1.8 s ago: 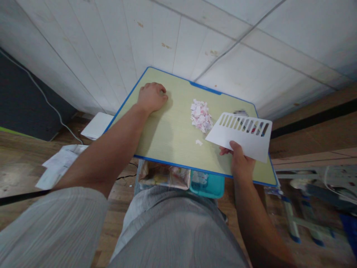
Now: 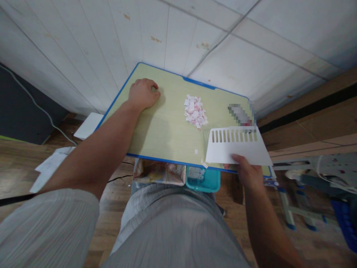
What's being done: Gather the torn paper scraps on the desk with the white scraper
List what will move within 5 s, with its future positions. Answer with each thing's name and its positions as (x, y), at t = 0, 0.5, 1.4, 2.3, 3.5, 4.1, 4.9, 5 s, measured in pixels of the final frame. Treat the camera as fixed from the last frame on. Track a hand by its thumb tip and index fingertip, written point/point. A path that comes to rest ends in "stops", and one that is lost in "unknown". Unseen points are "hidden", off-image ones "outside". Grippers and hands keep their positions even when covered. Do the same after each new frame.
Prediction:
white slotted plastic scraper: (237, 147) (233, 147) (240, 148) (229, 141) (231, 123) (216, 136) (207, 142) (208, 141)
right hand: (231, 155)/(235, 158) (228, 155)/(234, 154) (235, 156)/(237, 156) (221, 147)/(220, 160) (220, 128)/(221, 132) (208, 143)/(208, 156) (200, 151)/(201, 162) (202, 151)/(202, 163)

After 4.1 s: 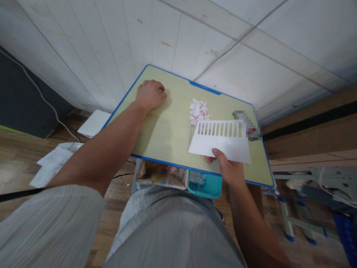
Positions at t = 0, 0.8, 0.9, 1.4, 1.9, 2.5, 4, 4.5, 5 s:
white slotted plastic scraper: (221, 141) (211, 147) (212, 146) (233, 127) (228, 120) (235, 123) (234, 135) (239, 140) (229, 140)
right hand: (213, 148)/(211, 160) (204, 155)/(204, 166) (206, 155)/(206, 167) (220, 131)/(220, 136) (217, 126)/(215, 131) (221, 128)/(219, 133) (222, 141)/(219, 149) (228, 145)/(222, 156) (219, 147)/(215, 156)

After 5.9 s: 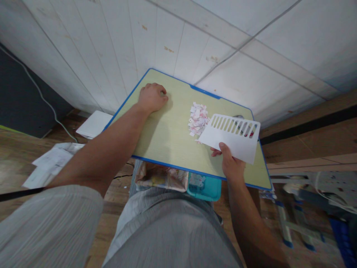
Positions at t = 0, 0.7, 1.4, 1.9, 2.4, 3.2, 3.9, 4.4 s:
white slotted plastic scraper: (231, 137) (236, 140) (235, 140) (232, 142) (235, 147) (241, 140) (218, 123) (224, 120)
right hand: (219, 142)/(217, 146) (224, 144)/(219, 154) (223, 145)/(218, 154) (221, 147)/(216, 157) (223, 151)/(217, 162) (229, 145)/(227, 147) (211, 133)/(214, 143) (212, 128)/(216, 140)

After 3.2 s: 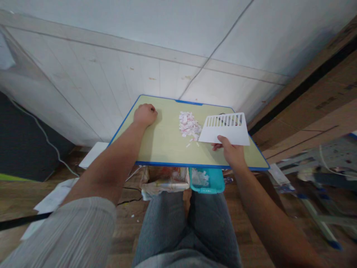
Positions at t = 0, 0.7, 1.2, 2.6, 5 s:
white slotted plastic scraper: (225, 130) (202, 120) (206, 117) (202, 123) (207, 114)
left hand: (155, 113)/(155, 112) (154, 113)/(155, 113) (157, 110)/(157, 110) (166, 108)/(166, 103) (166, 110)/(170, 106)
right hand: (216, 136)/(216, 139) (198, 130)/(204, 138) (198, 125)/(205, 135) (198, 134)/(202, 137) (200, 125)/(205, 132)

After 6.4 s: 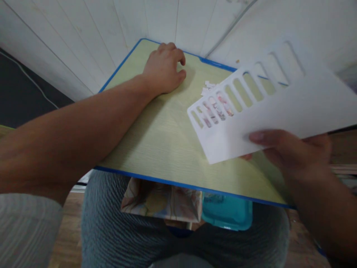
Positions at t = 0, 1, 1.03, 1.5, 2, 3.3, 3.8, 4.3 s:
white slotted plastic scraper: (262, 108) (244, 119) (244, 119) (231, 129) (281, 89) (264, 98) (247, 113) (231, 133)
left hand: (181, 74)/(184, 66) (182, 73)/(184, 65) (182, 73)/(184, 65) (182, 73)/(184, 65) (182, 73)/(186, 68) (187, 75)/(191, 66) (190, 73)/(194, 65) (186, 73)/(189, 70)
right hand: (248, 126)/(258, 130) (230, 141)/(241, 141) (229, 142)/(240, 142) (218, 155)/(231, 165) (245, 108)/(243, 126) (237, 120)/(239, 138) (224, 136)/(233, 153) (213, 162)/(225, 178)

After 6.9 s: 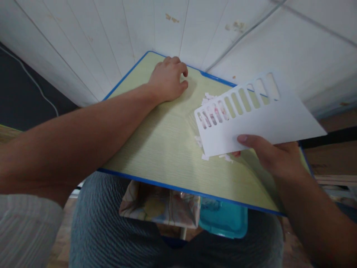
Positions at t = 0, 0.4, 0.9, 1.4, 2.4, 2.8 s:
white slotted plastic scraper: (251, 119) (237, 143) (243, 136) (294, 136) (268, 160) (271, 152)
left hand: (184, 84)/(187, 79) (185, 82)/(188, 78) (184, 82)/(186, 76) (182, 81)/(183, 76) (153, 102)/(148, 92) (153, 106)/(148, 99)
right hand: (234, 136)/(241, 147) (238, 160)/(243, 145) (243, 149)/(250, 135) (274, 153)/(272, 162) (261, 170)/(257, 170) (263, 159)/(266, 154)

